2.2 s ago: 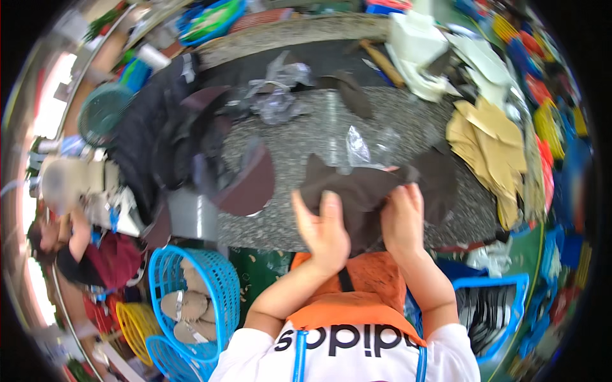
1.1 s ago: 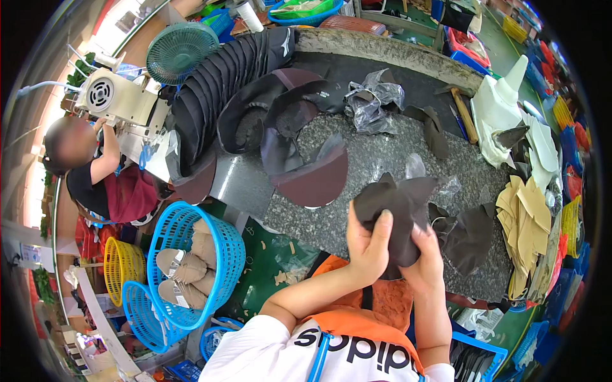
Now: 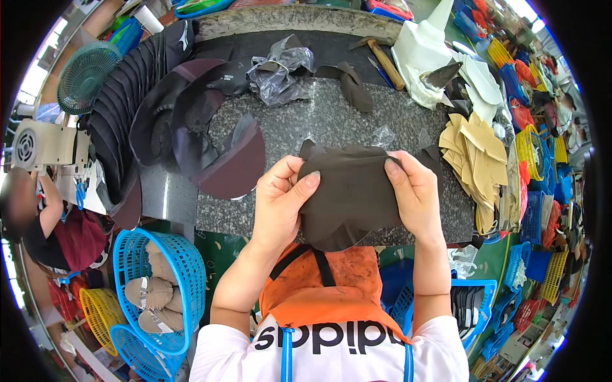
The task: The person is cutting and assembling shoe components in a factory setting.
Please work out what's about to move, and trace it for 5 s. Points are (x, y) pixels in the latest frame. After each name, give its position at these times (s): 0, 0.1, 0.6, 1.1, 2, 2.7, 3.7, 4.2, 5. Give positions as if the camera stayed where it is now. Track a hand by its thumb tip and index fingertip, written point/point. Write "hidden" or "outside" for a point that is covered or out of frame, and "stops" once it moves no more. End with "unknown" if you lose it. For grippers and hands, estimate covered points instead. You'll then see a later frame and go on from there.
stack of dark brown fabric shoe pieces: (348, 196) (349, 194) (349, 207) (337, 207) (334, 207) (339, 204) (338, 204) (327, 197) (336, 206)
left hand: (315, 176)/(315, 173) (312, 172)/(313, 170) (317, 194)/(321, 179) (321, 239)/(333, 219) (310, 245)/(324, 213) (346, 244)/(339, 199) (328, 220)/(344, 200) (306, 224)/(326, 203) (325, 226)/(344, 201)
right hand: (386, 162)/(378, 160) (388, 159)/(378, 156) (389, 185)/(383, 174) (371, 232)/(375, 207) (353, 218)/(363, 208) (350, 221)/(349, 210) (355, 239)/(358, 236) (334, 244)/(339, 238) (354, 250)/(352, 244)

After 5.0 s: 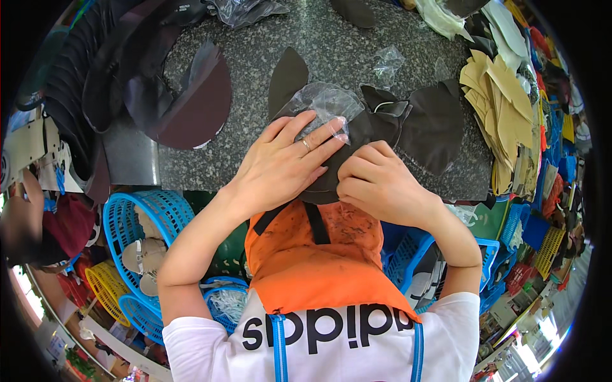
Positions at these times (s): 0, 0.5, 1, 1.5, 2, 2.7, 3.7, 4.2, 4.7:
stack of dark brown fabric shoe pieces: (330, 143) (338, 144) (341, 142) (341, 142) (346, 141) (327, 149) (343, 138) (336, 138) (334, 131)
left hand: (317, 168)/(341, 137) (318, 167)/(342, 137) (315, 176)/(333, 139) (354, 177)/(364, 122) (345, 171)/(352, 115) (306, 151)/(332, 126) (337, 207)/(360, 182) (360, 198)/(364, 184) (360, 189)/(355, 184)
right hand: (352, 198)/(351, 191) (404, 237)/(413, 234) (369, 173)/(385, 171) (385, 176)/(397, 181) (385, 145)/(394, 153) (338, 174)/(340, 156) (383, 200)/(373, 182) (377, 188)/(378, 183) (383, 168)/(378, 159)

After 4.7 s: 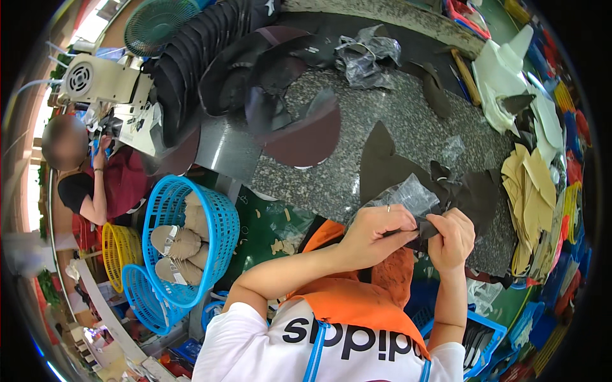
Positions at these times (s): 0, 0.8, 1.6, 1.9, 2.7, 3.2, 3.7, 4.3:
stack of dark brown fabric shoe pieces: (402, 191) (399, 186) (394, 194) (403, 203) (398, 198) (403, 191) (398, 193) (398, 193)
left hand: (411, 238)/(409, 233) (406, 231)/(414, 224) (338, 186)/(310, 148) (405, 210)/(425, 153) (377, 202)/(383, 196) (417, 261)/(434, 190) (403, 272)/(414, 244) (370, 276)/(389, 270)
right hand: (431, 226)/(430, 216) (420, 225)/(432, 194) (422, 197)/(424, 165) (424, 195)/(409, 162) (423, 166)/(427, 143) (428, 251)/(428, 242) (418, 267)/(421, 258) (390, 295)/(382, 253)

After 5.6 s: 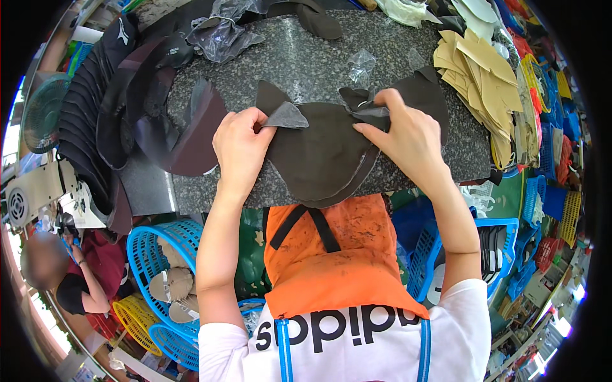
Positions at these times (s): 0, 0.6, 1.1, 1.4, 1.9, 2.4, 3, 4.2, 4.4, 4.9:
stack of dark brown fabric shoe pieces: (320, 151) (313, 150) (315, 145) (318, 149) (318, 154) (318, 154) (331, 152) (323, 141) (322, 141) (325, 136)
dark brown fabric shoe piece: (423, 100) (423, 100) (423, 100) (423, 100) (423, 100) (423, 100) (418, 115) (425, 72) (423, 85) (480, 131)
left hand: (271, 123)/(263, 124) (267, 124)/(253, 121) (313, 200)/(312, 178) (300, 172)/(302, 161) (294, 199)/(305, 187) (305, 214)/(309, 185) (312, 194)/(318, 164) (335, 176)/(340, 170) (334, 174)/(337, 170) (372, 210)/(373, 187)
right hand: (367, 125)/(379, 111) (358, 184)/(345, 171) (357, 184)/(346, 169) (357, 161)/(349, 152) (367, 191)/(356, 176) (361, 204)/(352, 183) (448, 118)/(458, 114) (407, 101)/(414, 103) (398, 142)/(406, 136) (483, 115)/(463, 105)

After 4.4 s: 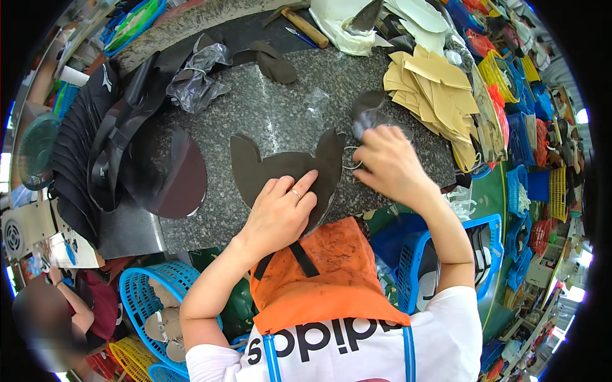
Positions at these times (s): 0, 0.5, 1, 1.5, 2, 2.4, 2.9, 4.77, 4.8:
dark brown fabric shoe piece: (371, 113) (417, 146) (309, 195) (302, 212) (286, 197) (289, 191) (285, 181) (283, 174) (285, 173)
left hand: (303, 207)/(305, 202) (340, 234)/(339, 213) (294, 199)/(288, 160) (262, 215)/(267, 206) (246, 174)/(244, 176) (254, 165)/(240, 177) (308, 238)/(313, 199) (289, 228)/(301, 200) (289, 228)/(301, 200)
right hand: (360, 168)/(366, 161) (428, 128)/(409, 123) (381, 193)/(365, 152) (358, 197)/(344, 187) (326, 182)/(319, 171) (329, 174)/(323, 165) (333, 172)/(327, 164) (465, 165)/(468, 151) (466, 165)/(468, 150)

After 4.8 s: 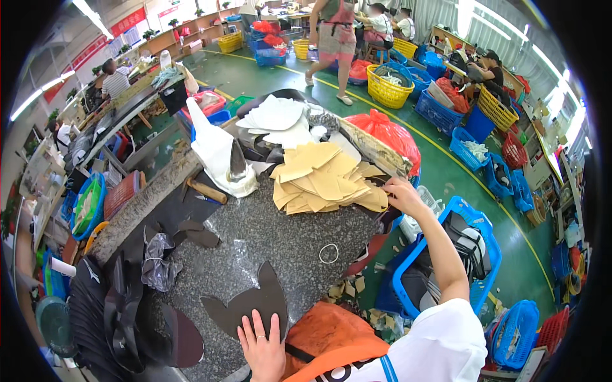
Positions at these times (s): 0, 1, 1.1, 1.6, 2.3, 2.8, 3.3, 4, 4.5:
stack of dark brown fabric shoe pieces: (251, 308) (262, 310) (261, 314) (257, 313) (252, 321) (243, 330) stops
dark brown fabric shoe piece: (251, 306) (260, 310) (258, 314) (261, 311) (259, 317) (249, 326) stops
yellow-handled scissors: hidden hidden (377, 186) (392, 182) (413, 176) (363, 260) (338, 315) (329, 314) (320, 319)
left hand: (280, 341)/(274, 318) (278, 343)/(277, 334) (276, 346)/(275, 336) (284, 342)/(283, 326) (275, 351)/(277, 334) (286, 349)/(283, 334) (283, 341)/(277, 327) (282, 340)/(277, 329) (286, 340)/(281, 331)
right hand: (389, 196)/(382, 184) (392, 173)/(389, 172) (389, 162)/(386, 153) (390, 196)/(380, 182) (433, 174)/(428, 159) (386, 281)/(360, 242) (348, 328)/(338, 312) (337, 330)/(333, 310) (330, 336)/(322, 312)

